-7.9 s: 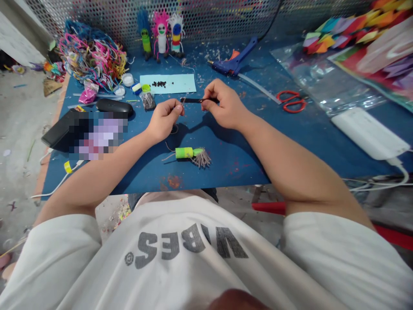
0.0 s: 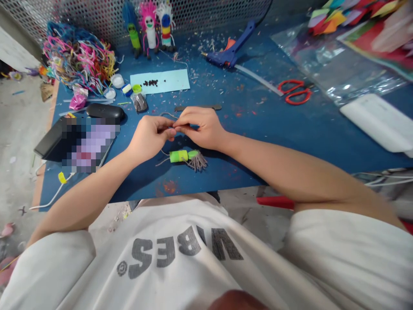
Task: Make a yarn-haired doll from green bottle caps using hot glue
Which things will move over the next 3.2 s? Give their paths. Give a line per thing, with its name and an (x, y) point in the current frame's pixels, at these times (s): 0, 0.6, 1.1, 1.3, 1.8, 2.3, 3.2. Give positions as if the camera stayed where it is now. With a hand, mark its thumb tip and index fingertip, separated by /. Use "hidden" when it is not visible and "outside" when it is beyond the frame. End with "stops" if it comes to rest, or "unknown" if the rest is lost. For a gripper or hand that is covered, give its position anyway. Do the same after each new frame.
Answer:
blue hot glue gun: (229, 53) (227, 60) (226, 61) (226, 60) (225, 61) (225, 61) (228, 20)
left hand: (173, 132)/(176, 135) (171, 167)/(173, 173) (95, 137)/(99, 141) (86, 134)/(95, 137) (82, 135)/(91, 135) (92, 137)/(97, 140) (171, 166)/(171, 169)
right hand: (174, 131)/(172, 131) (235, 53)/(228, 48) (233, 56)/(230, 57) (225, 51)/(233, 57) (233, 60)/(225, 49) (230, 61)/(224, 49) (224, 39)/(227, 23)

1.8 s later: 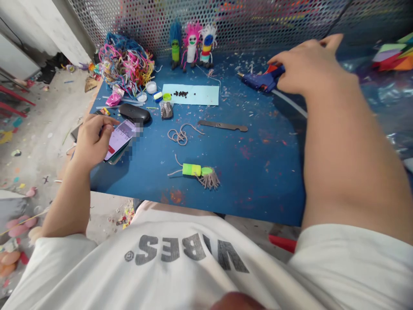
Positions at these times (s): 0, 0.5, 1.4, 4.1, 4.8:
green bottle-cap doll with yarn hair: (199, 171) (199, 171) (199, 170) (217, 116) (209, 109)
blue hot glue gun: (266, 79) (266, 80) (280, 39) (271, 47) (261, 79)
left hand: (111, 126)/(118, 128) (118, 130)/(122, 133) (183, 174)/(182, 177) (207, 133)/(205, 131) (202, 125)/(199, 129)
right hand: (275, 80)/(268, 68) (271, 80)/(267, 67) (269, 59)/(277, 42) (287, 34)/(290, 56) (270, 38)/(261, 28)

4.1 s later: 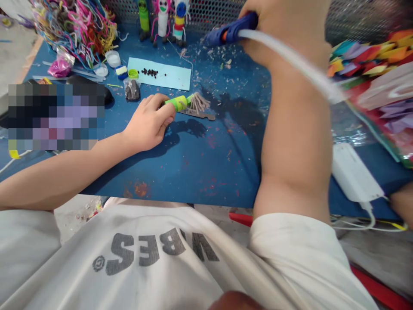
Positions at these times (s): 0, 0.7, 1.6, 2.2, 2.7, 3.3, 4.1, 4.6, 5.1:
green bottle-cap doll with yarn hair: (184, 103) (176, 95) (157, 109) (160, 123) (163, 126) stops
blue hot glue gun: (235, 30) (231, 63) stops
left hand: (174, 122)/(173, 120) (169, 113)/(166, 117) (156, 126)/(159, 133) (157, 129)/(145, 123) (158, 135)/(149, 127) (160, 135)/(147, 128) (161, 138)/(146, 130) stops
right hand: (249, 19)/(251, 45) (234, 20)/(227, 6) (164, 135)/(163, 136) (173, 146)/(168, 149) (171, 133)/(170, 145) (167, 132)/(174, 149) stops

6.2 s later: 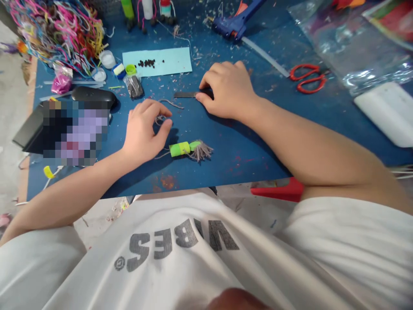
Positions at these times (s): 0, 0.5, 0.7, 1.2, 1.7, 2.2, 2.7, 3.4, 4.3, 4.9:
long gray yarn strand: (162, 115) (174, 105) (171, 105) (162, 103) (159, 111) (157, 117) (172, 108) (174, 108) (161, 112) (161, 134)
flat metal blade: (196, 96) (198, 69) (203, 65) (185, 102) (185, 98) (206, 81) (200, 88) (208, 85) (187, 88) (180, 96)
left hand: (168, 121)/(170, 119) (167, 107)/(170, 106) (162, 102)/(168, 103) (167, 95)/(168, 94) (171, 105)/(175, 97) (169, 94)/(170, 104) (173, 98)/(180, 100) (175, 97)/(175, 107) (163, 87)/(161, 103) (178, 103)/(171, 116)
right hand: (187, 94)/(205, 94) (201, 68)/(203, 77) (211, 60)/(202, 73) (179, 109)/(174, 98) (186, 102)/(182, 99) (188, 84)/(188, 84) (177, 93)/(184, 100) (182, 89)/(189, 97) (189, 92)/(192, 92) (184, 101)/(185, 102)

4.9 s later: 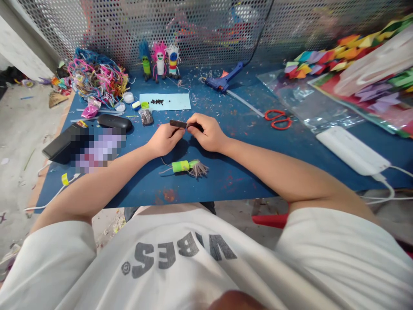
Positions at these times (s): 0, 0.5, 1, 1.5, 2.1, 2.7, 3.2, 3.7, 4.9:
green bottle-cap doll with yarn hair: (187, 166) (187, 166) (187, 166) (187, 166) (188, 165) (187, 138) (193, 123) (201, 126) (200, 127)
long gray yarn strand: (167, 153) (181, 132) (169, 140) (183, 134) (158, 134) stops
flat metal blade: (185, 126) (215, 97) (212, 109) (213, 119) (199, 126) (213, 123) stops
blue hot glue gun: (222, 81) (222, 81) (222, 81) (222, 81) (222, 81) (222, 84) (233, 37) hidden (248, 63)
left hand: (182, 131)/(176, 140) (179, 126)/(176, 134) (174, 129)/(174, 134) (184, 129)/(183, 134) (178, 179)/(174, 180) (176, 145)/(175, 154) (180, 133)/(181, 140) (190, 133)/(187, 140) (188, 135)/(188, 142)
right hand: (187, 129)/(188, 130) (199, 108)/(203, 110) (189, 117)/(193, 123) (184, 127)/(184, 130) (197, 120)/(194, 114) (235, 88)/(225, 79) (223, 58)/(241, 26) unknown

